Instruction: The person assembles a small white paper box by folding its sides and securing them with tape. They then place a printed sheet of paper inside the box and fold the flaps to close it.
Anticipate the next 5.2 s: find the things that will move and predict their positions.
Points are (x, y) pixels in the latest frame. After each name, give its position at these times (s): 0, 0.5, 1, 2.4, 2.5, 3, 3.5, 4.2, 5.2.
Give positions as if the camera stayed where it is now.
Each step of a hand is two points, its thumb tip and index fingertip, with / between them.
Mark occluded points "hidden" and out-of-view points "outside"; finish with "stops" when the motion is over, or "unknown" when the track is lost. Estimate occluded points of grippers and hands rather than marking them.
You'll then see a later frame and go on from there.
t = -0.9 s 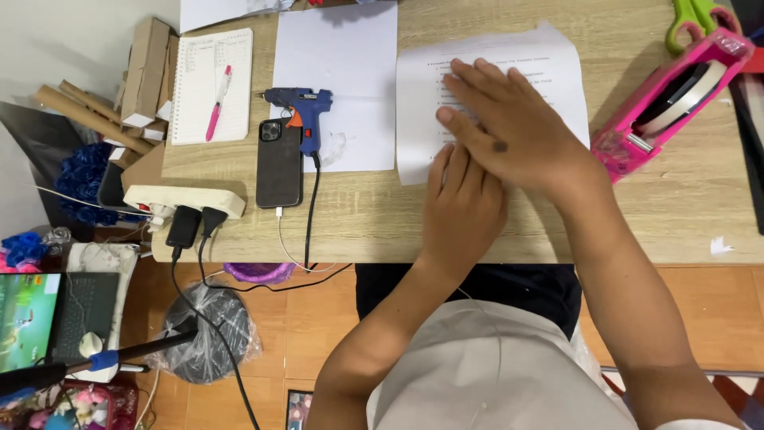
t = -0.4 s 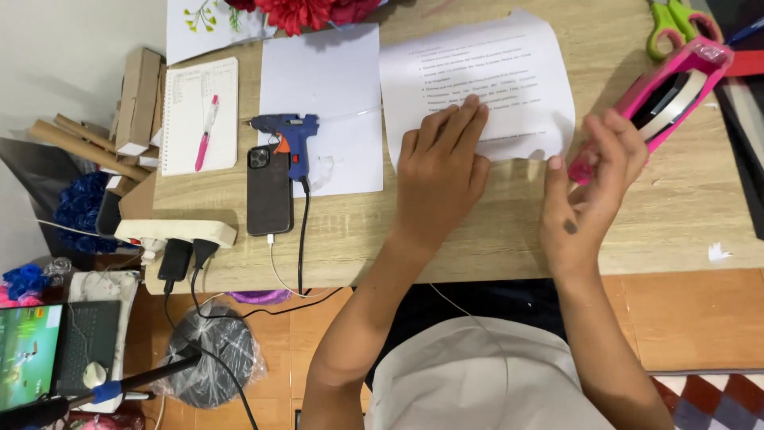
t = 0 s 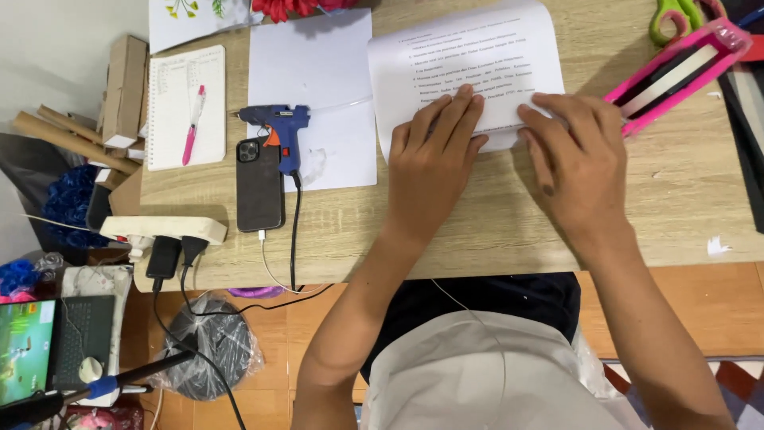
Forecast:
printed white paper sheet: (466, 76) (461, 73) (457, 73) (447, 79) (449, 80) (450, 77) (452, 76) (454, 66) (477, 96)
left hand: (485, 128)/(479, 99) (465, 123)/(465, 95) (456, 119)/(457, 98) (403, 129)/(410, 115) (392, 130)/(402, 124) (394, 143)/(399, 120) (346, 140)/(353, 130) (405, 91)/(406, 78) (419, 110)/(420, 81)
right hand: (526, 126)/(526, 110) (538, 125)/(534, 109) (468, 124)/(458, 114) (463, 118)/(453, 105) (464, 118)/(453, 106) (464, 115)/(451, 104) (465, 112)/(455, 103) (460, 124)/(455, 89) (519, 78)/outside

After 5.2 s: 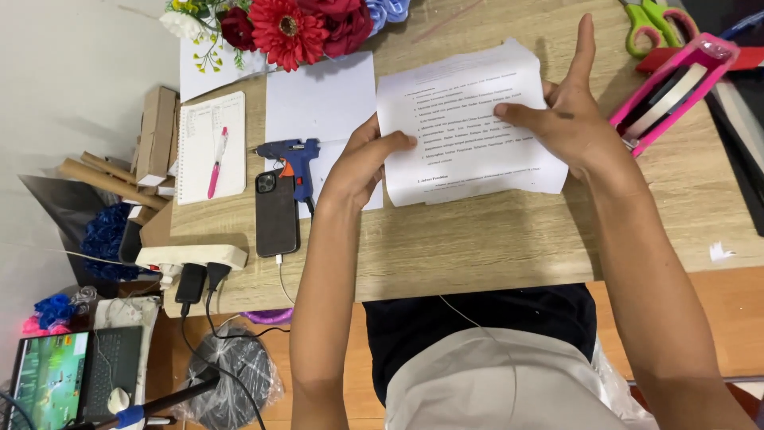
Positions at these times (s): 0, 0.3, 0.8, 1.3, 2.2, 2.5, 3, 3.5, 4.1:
printed white paper sheet: (466, 124) (462, 122) (464, 118) (468, 116) (438, 126) (431, 117) (410, 134) (461, 160) (476, 155)
white paper-wrapped box: hidden hidden hidden hidden (511, 142) (505, 148) (487, 173) (503, 152) (516, 162)
left hand: (414, 140)/(415, 114) (418, 110)/(420, 109) (419, 105)/(421, 108) (407, 109)/(410, 107) (427, 145)/(373, 111) (433, 185)/(421, 126) (461, 262)/(391, 122) (445, 167)/(430, 146) (469, 151)/(455, 128)
right hand: (501, 107)/(591, 21) (500, 97)/(582, 27) (502, 87)/(572, 24) (492, 197)/(539, 122) (469, 229)/(503, 146) (475, 241)/(493, 159) (476, 240)/(473, 164) (497, 138)/(504, 77) (508, 150)/(527, 114)

